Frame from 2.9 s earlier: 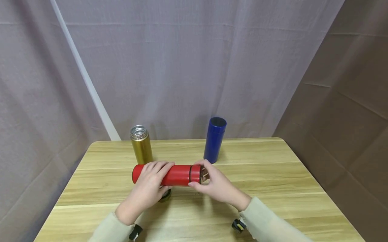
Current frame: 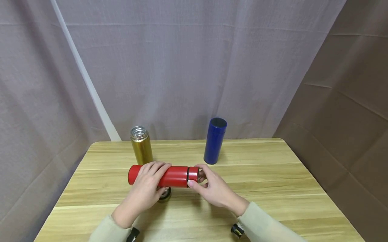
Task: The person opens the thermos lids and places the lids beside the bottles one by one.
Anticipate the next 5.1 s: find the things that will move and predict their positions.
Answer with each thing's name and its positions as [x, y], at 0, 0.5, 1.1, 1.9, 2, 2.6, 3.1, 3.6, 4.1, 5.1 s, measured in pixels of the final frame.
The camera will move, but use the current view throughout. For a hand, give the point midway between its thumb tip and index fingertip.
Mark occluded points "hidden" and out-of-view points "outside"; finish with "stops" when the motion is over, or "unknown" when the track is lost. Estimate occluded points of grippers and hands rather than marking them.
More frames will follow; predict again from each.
red thermos bottle: [158, 175] [158, 176] [158, 177] [158, 176] [157, 176] [158, 176] [158, 177] [152, 176] [152, 170] [172, 152]
red thermos lid: [193, 177] [193, 176] [192, 177] [194, 178] [193, 179] [194, 182] [194, 182] [199, 174] [204, 170] [195, 176]
left hand: [176, 176] [176, 175] [176, 176] [176, 176] [176, 176] [176, 178] [176, 177] [168, 174] [164, 168] [181, 150]
right hand: [198, 174] [198, 175] [198, 175] [198, 178] [198, 178] [196, 181] [197, 183] [202, 174] [207, 168] [199, 174]

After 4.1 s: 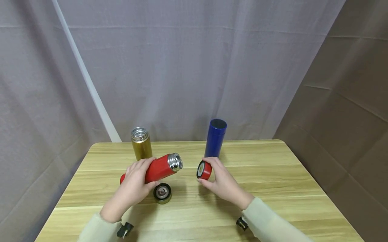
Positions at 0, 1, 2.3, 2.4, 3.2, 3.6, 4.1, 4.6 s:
red thermos bottle: [153, 171] [172, 153] [171, 151] stops
red thermos lid: [204, 171] [195, 177] [188, 182] [187, 183] [189, 184] [188, 184] [189, 186] [193, 186]
left hand: [164, 169] [181, 151] [179, 149] [179, 149] [179, 150] [179, 147] [179, 149] [177, 159]
right hand: [207, 169] [199, 175] [191, 181] [192, 182] [193, 183] [192, 185] [193, 183] [211, 175]

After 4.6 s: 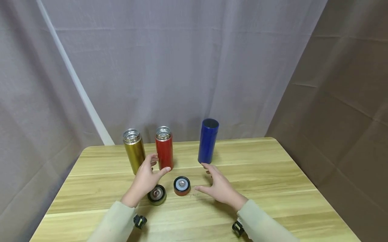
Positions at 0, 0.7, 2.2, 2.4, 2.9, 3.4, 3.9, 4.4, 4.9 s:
blue thermos bottle: [207, 147] [207, 147] [207, 147] [207, 147] [206, 154] [201, 157] [189, 167] [171, 167] [176, 172]
blue thermos lid: [210, 126] [210, 126] [210, 126] [210, 127] [209, 138] [213, 140] [209, 145] [204, 158] [203, 159]
left hand: [171, 160] [182, 164] [210, 141] [213, 142] [212, 148] [211, 154] [204, 159] [193, 164] [193, 167]
right hand: [205, 174] [214, 162] [219, 129] [218, 130] [212, 139] [215, 141] [212, 146] [209, 152] [207, 155]

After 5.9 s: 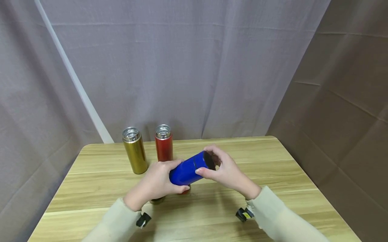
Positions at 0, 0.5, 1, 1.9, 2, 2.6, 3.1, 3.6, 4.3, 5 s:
blue thermos bottle: [178, 175] [170, 172] [167, 171] [165, 176] [165, 175] [162, 171] [162, 171] [162, 172] stops
blue thermos lid: [205, 162] [201, 161] [200, 165] [196, 170] [196, 170] [197, 167] [198, 168] stops
left hand: [195, 175] [189, 169] [187, 169] [184, 173] [184, 173] [184, 169] [183, 170] stops
right hand: [206, 161] [203, 157] [203, 162] [199, 170] [198, 168] [201, 162] [200, 165] stops

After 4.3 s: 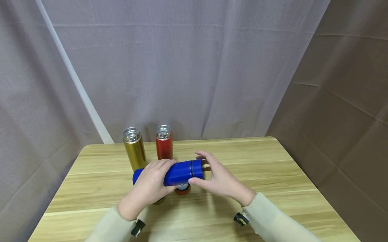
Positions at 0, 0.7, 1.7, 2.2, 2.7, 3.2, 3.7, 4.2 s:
blue thermos bottle: [164, 174] [164, 174] [162, 176] [162, 173] [162, 173] [162, 178] [162, 175] [169, 167]
blue thermos lid: [198, 170] [199, 171] [198, 173] [198, 175] [199, 176] [199, 178] [203, 170] [208, 164]
left hand: [184, 173] [185, 172] [184, 174] [184, 174] [185, 174] [183, 177] [178, 174] [182, 165]
right hand: [199, 165] [200, 167] [199, 167] [200, 172] [200, 175] [199, 179] [203, 168] [210, 163]

